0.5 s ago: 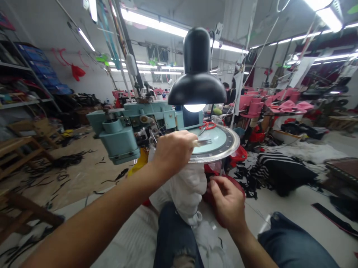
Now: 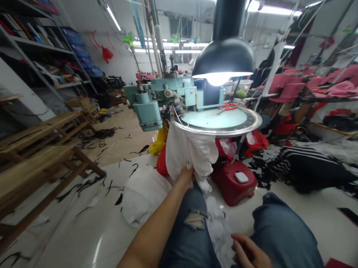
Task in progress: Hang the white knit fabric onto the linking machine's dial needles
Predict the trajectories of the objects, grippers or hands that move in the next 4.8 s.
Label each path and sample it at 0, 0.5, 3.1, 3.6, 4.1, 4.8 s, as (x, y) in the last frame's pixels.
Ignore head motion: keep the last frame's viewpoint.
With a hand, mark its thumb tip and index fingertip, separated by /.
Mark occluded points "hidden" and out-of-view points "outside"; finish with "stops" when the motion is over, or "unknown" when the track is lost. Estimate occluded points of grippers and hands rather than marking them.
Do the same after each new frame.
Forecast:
three-pronged tool with white handle: (174, 131) (148, 142) (172, 214) (193, 190) (207, 172) (194, 150)
white knit fabric panel: (189, 155) (177, 147) (173, 150) stops
white knit fabric panel: hidden hidden (226, 224) (251, 206) (216, 178) (207, 165)
left hand: (192, 158)/(190, 159) (153, 142)/(151, 141) (170, 213)/(169, 215) (200, 198)/(190, 196) (208, 179)/(206, 176) (199, 148)/(199, 151)

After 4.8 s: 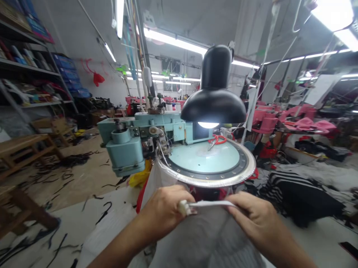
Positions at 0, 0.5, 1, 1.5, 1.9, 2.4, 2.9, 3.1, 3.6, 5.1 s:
three-pronged tool with white handle: (187, 208) (180, 189) (187, 197) (192, 198) (195, 205) (201, 200) (197, 175) (199, 176) (209, 176) hidden
white knit fabric panel: (207, 238) (198, 249) (202, 244) (189, 253) (188, 257) (197, 265) (197, 261) (197, 262) (200, 257) (220, 238)
left hand: (194, 206)/(195, 210) (203, 195)/(202, 195) (195, 186)/(194, 191) (193, 186)/(198, 187) (192, 189)/(196, 189) (194, 186)/(196, 188) (197, 176)/(194, 181) (192, 176)/(196, 183) (199, 177)/(199, 184) unknown
right hand: (227, 205)/(221, 212) (207, 201)/(204, 198) (205, 188)/(208, 196) (209, 191)/(212, 196) (209, 191)/(209, 194) (239, 207)/(233, 204) (227, 209)/(229, 210) (222, 198)/(220, 192) (231, 192)/(229, 188) (244, 210)/(245, 215)

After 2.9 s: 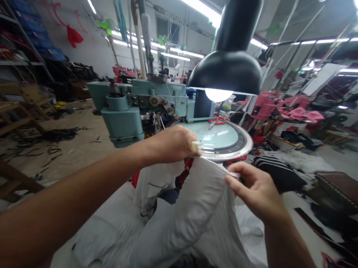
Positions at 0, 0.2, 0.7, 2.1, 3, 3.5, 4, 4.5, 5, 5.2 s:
three-pronged tool with white handle: (199, 148) (200, 150) (209, 150) hidden (203, 175) (211, 168) (218, 148) (226, 141) (233, 143) (234, 140)
white knit fabric panel: (196, 216) (196, 217) (198, 214) (213, 201) (218, 204) (231, 208) (233, 196) (233, 186) (223, 183) (237, 175)
right hand: (225, 178)/(226, 179) (221, 168)/(219, 164) (229, 165)/(226, 162) (237, 180)/(236, 184) (236, 190)/(237, 197) (234, 162)/(232, 160) (258, 174)/(249, 175) (246, 158)/(247, 156) (249, 171)/(248, 177) (262, 165)/(254, 166)

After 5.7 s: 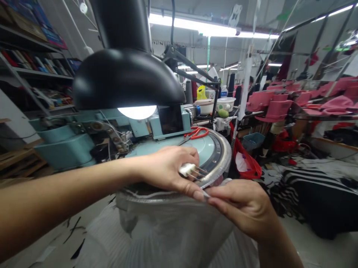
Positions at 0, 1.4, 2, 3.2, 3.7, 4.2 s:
three-pronged tool with white handle: (191, 171) (201, 168) (207, 164) (211, 160) (217, 154) (222, 144)
white knit fabric panel: (182, 232) (198, 219) (207, 207) (225, 188) (232, 173) (211, 193)
left hand: (202, 200)/(189, 182) (211, 183)/(200, 177) (215, 176)/(205, 172) (217, 172)/(212, 167) (222, 159)/(214, 158) (231, 149)/(215, 151)
right hand: (214, 204)/(211, 200) (255, 200)/(240, 203) (231, 173)/(229, 170) (230, 162)/(230, 161) (229, 155)/(231, 156) (203, 186)/(203, 185)

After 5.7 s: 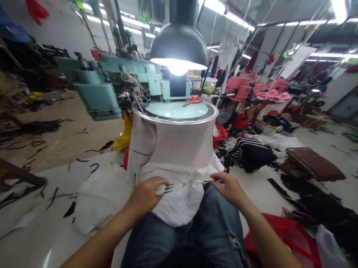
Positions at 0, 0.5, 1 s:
three-pronged tool with white handle: (163, 189) (154, 177) (145, 165)
white knit fabric panel: (180, 164) (178, 160) (175, 156)

